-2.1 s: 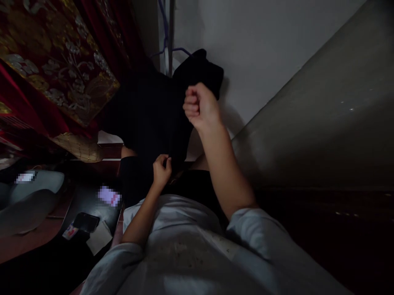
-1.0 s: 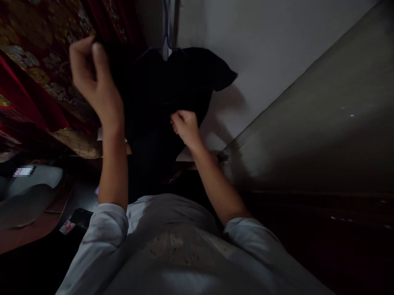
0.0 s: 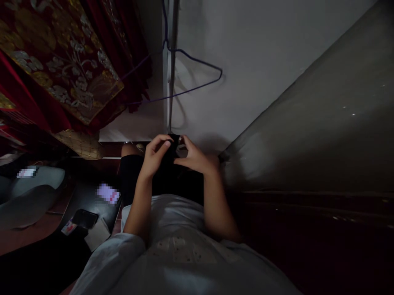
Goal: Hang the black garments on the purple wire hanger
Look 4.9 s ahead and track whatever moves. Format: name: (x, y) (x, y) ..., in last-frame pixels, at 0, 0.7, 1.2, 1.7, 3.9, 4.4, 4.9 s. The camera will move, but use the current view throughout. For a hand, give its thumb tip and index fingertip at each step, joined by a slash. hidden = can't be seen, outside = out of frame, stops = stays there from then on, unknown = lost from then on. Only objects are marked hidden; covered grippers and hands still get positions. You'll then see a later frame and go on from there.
black shirt: (169, 160) (169, 158) (166, 144) (173, 136) (181, 92) (142, 171) (165, 107)
purple wire hanger: (166, 59) (166, 59) (166, 59) (181, 55) (111, 69) (134, 129) (203, 41)
left hand: (171, 141)/(171, 142) (178, 135)/(180, 133) (141, 150)/(145, 150) (128, 124)/(131, 126) (130, 69)/(128, 81) (165, 101)/(180, 116) (113, 113)/(131, 121)
right hand: (173, 160)/(172, 142) (174, 140)/(177, 142) (186, 90)/(185, 92) (200, 94)/(212, 100) (261, 36)/(197, 88) unknown

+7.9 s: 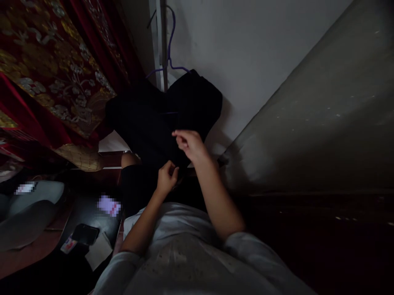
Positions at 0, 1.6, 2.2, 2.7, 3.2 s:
black shirt: (164, 121) (170, 152) (166, 160) (163, 159) (165, 148)
purple wire hanger: (169, 69) (169, 69) (169, 69) (169, 69) (181, 73)
left hand: (177, 167)/(174, 171) (129, 140)/(135, 142) (163, 134)/(174, 144) (145, 162)/(146, 164) (128, 123)/(135, 125)
right hand: (174, 129)/(173, 134) (181, 150)/(183, 156) (171, 148)/(176, 152) (170, 107)/(176, 117) (189, 109)/(193, 119)

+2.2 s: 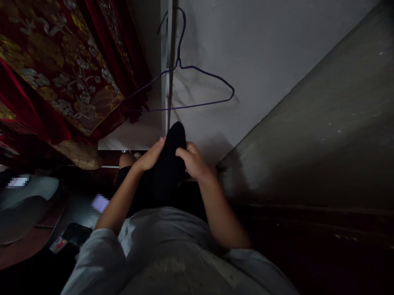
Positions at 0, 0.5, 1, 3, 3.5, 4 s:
black shirt: (167, 164) (164, 162) (167, 151) (216, 81) (149, 156) (127, 155)
purple wire hanger: (177, 75) (177, 75) (194, 77) hidden (147, 96) hidden
left hand: (166, 137)/(176, 148) (145, 164)/(145, 166) (132, 123)/(138, 125) (147, 28)/(157, 26) (140, 131)/(157, 105) unknown
right hand: (173, 152)/(178, 156) (174, 110)/(180, 121) (194, 114)/(197, 124) (350, 63)/(297, 43) (180, 166)/(172, 138) (180, 125)/(178, 114)

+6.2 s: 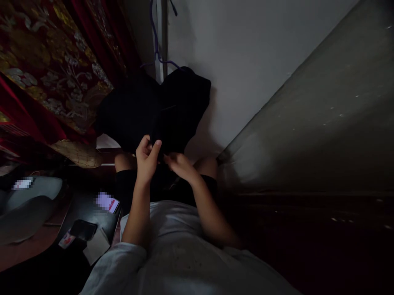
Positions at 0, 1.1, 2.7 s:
black shirt: (157, 115) (158, 116) (174, 136)
left hand: (162, 140)/(157, 144) (167, 156)/(166, 155) (137, 136)/(137, 140)

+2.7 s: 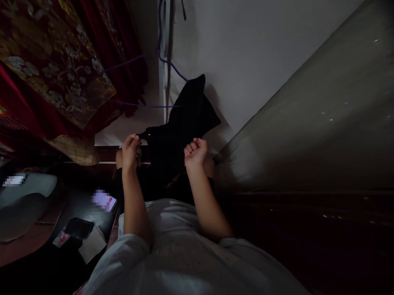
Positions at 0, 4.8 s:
black shirt: (175, 135) (159, 122)
left hand: (139, 134)/(138, 138) (143, 142)/(136, 137)
right hand: (195, 138)/(193, 141) (199, 103)/(215, 66)

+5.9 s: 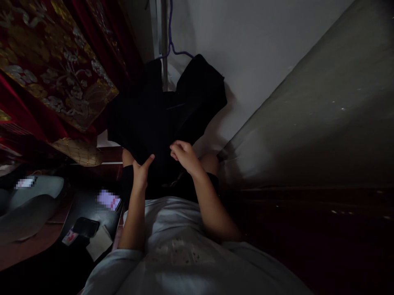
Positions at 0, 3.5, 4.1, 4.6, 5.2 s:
black shirt: (163, 119) (179, 118) (171, 155) (174, 143) (171, 135)
purple wire hanger: (171, 54) (171, 54) (171, 54) (171, 54) (196, 50)
left hand: (154, 155)/(142, 146) (151, 126)/(150, 131) (164, 128)/(169, 128) (163, 151)/(164, 148) (136, 129)/(134, 132)
right hand: (170, 146)/(172, 151) (177, 140)/(180, 146) (168, 146)/(168, 141) (174, 92)/(177, 95) (203, 98)/(214, 101)

